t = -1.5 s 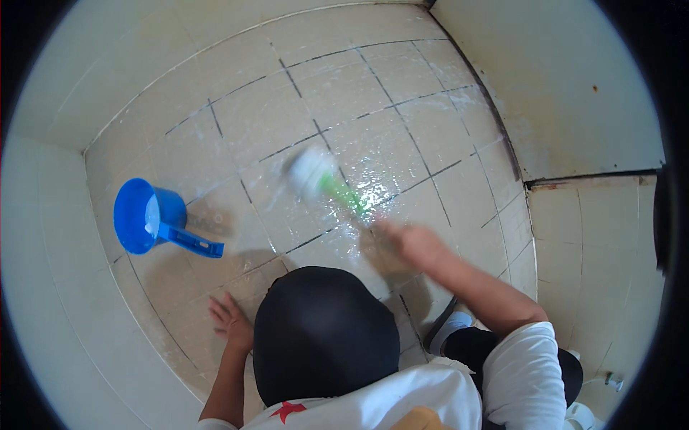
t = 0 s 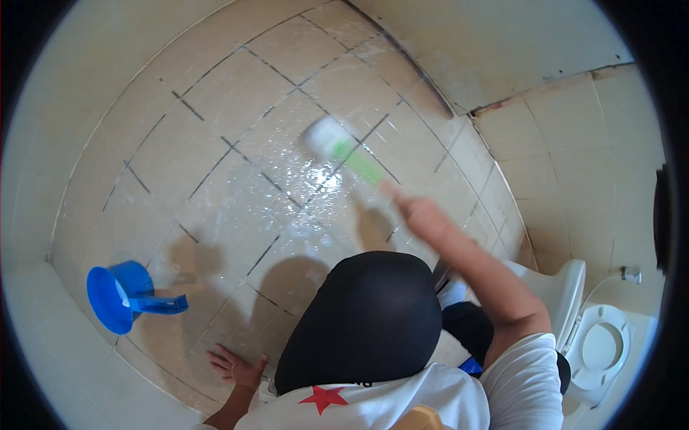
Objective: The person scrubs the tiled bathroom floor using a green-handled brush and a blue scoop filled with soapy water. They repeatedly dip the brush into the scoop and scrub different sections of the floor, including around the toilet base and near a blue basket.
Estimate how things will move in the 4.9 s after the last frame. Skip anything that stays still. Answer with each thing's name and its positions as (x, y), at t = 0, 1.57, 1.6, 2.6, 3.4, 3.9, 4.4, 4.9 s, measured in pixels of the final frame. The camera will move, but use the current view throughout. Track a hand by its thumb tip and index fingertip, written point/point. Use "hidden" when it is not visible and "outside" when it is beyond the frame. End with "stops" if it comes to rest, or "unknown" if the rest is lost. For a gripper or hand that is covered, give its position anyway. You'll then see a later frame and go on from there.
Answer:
green-handled toilet brush with white bristles: (355, 160) (508, 188) (506, 192) (477, 222) (478, 208) (470, 206) (463, 180) (487, 215)
blue plastic water scoop: (126, 298) (381, 149) (406, 154) (420, 145) (420, 138) stops
left hand: (264, 362)/(213, 348) (328, 217)/(319, 201) (359, 214)/(347, 197) (394, 172)/(400, 175) (390, 243)/(375, 187) (386, 242)/(376, 185) (390, 244)/(378, 185) (386, 240)/(381, 182)
right hand: (398, 212)/(383, 192) (519, 239)/(520, 228) (521, 240)/(523, 228) (481, 264)/(480, 247) (476, 256)/(474, 236) (475, 245)/(472, 231) (469, 220)/(463, 200) (476, 259)/(478, 243)

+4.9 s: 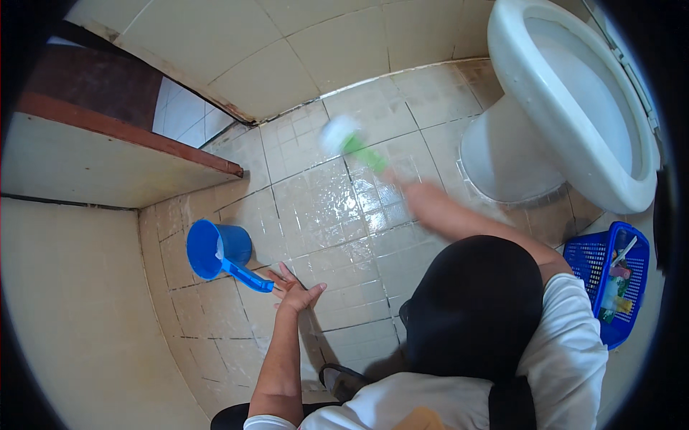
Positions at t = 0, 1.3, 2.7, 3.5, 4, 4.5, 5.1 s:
green-handled toilet brush with white bristles: (364, 155) (331, 151) (329, 215) (408, 119) (282, 202) (451, 129) (393, 147)
right hand: (417, 198)/(399, 182) (390, 176)/(376, 168) (404, 217)/(374, 206) (429, 149)/(424, 128) (401, 224)/(394, 203) stops

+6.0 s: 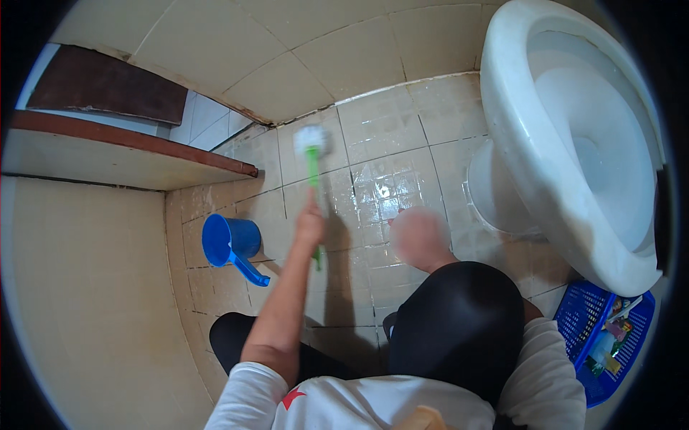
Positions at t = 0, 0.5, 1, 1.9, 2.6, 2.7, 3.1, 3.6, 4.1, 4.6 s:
green-handled toilet brush with white bristles: (313, 172) (308, 174) (301, 193) (276, 218) (366, 219) (376, 229) (356, 237) (345, 216) (330, 183) (302, 219)
left hand: (319, 210)/(314, 189) (317, 212)/(313, 191) (310, 231)/(305, 211) (293, 247)/(285, 232) (346, 268)/(343, 243) (351, 275)/(350, 249) (343, 282)/(340, 258) (364, 289)/(369, 268) (181, 295)/(179, 283) (242, 342)/(248, 320)
right hand: (400, 243)/(394, 222) (400, 243)/(394, 222) (399, 242)/(394, 221) (401, 243)/(396, 222) (401, 242)/(396, 222) (401, 242)/(396, 222) (400, 242)/(394, 223) (395, 261)/(389, 237) (390, 219)/(380, 200) (363, 245)/(348, 228)

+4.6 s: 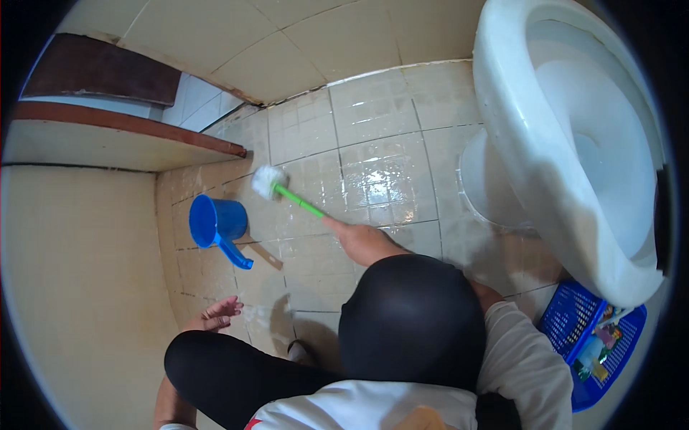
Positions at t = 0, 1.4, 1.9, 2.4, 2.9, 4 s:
green-handled toilet brush with white bristles: (294, 198) (394, 210) (487, 143) (448, 108) (399, 111) (454, 135)
blue plastic water scoop: (219, 225) (266, 184) (327, 117) (324, 107) stops
left hand: (229, 321)/(235, 299) (264, 237)/(266, 221) (284, 147)/(304, 150) (326, 192)/(323, 171) stops
right hand: (355, 228)/(341, 209) (463, 247)/(468, 230) (506, 208)/(513, 201) (439, 158)/(452, 137) (423, 163)/(431, 141) (435, 193)/(451, 174)

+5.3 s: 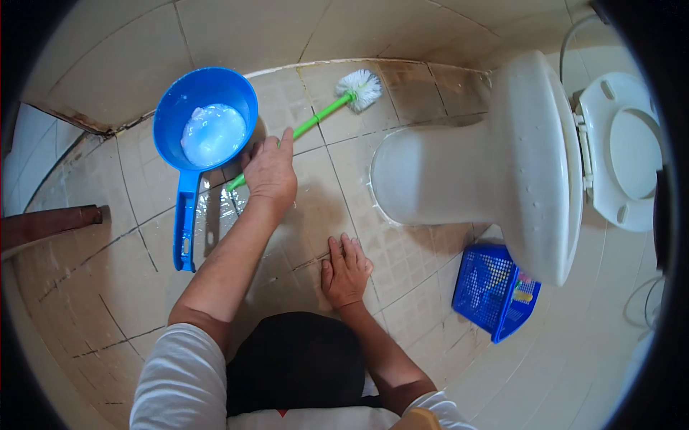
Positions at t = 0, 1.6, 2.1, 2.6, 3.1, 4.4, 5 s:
green-handled toilet brush with white bristles: (319, 117) (419, 112) (385, 78) (394, 109) (367, 83) (358, 114) (338, 188)
left hand: (283, 164)/(289, 134) (386, 110)/(403, 101) (363, 104)/(379, 99) (355, 113)/(378, 103) (336, 116)/(357, 98) (324, 137)/(332, 119) (284, 261)/(287, 245)

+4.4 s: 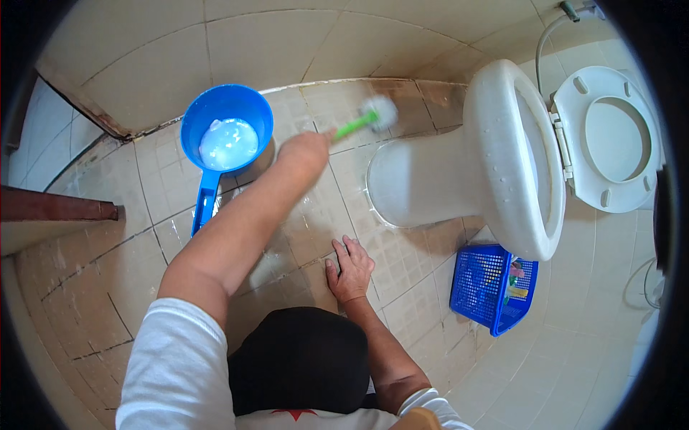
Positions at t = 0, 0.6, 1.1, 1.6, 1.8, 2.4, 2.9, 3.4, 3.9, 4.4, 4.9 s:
green-handled toilet brush with white bristles: (352, 127) (337, 193) (369, 168) (330, 122) (320, 146) (346, 143) (301, 173) (351, 167) (378, 161) (323, 160) (322, 169)
left hand: (322, 148)/(329, 133) (289, 260)/(291, 245) (253, 268)/(255, 242) stops
right hand: (329, 262)/(336, 242) (324, 263)/(336, 241) (363, 223)/(373, 198) (332, 183)/(336, 161) (342, 209)/(346, 185) (351, 205)/(354, 181) (334, 236)/(335, 211) (360, 229)/(363, 207) (368, 225)/(372, 201) (365, 220)/(359, 196) (372, 230)/(367, 207)

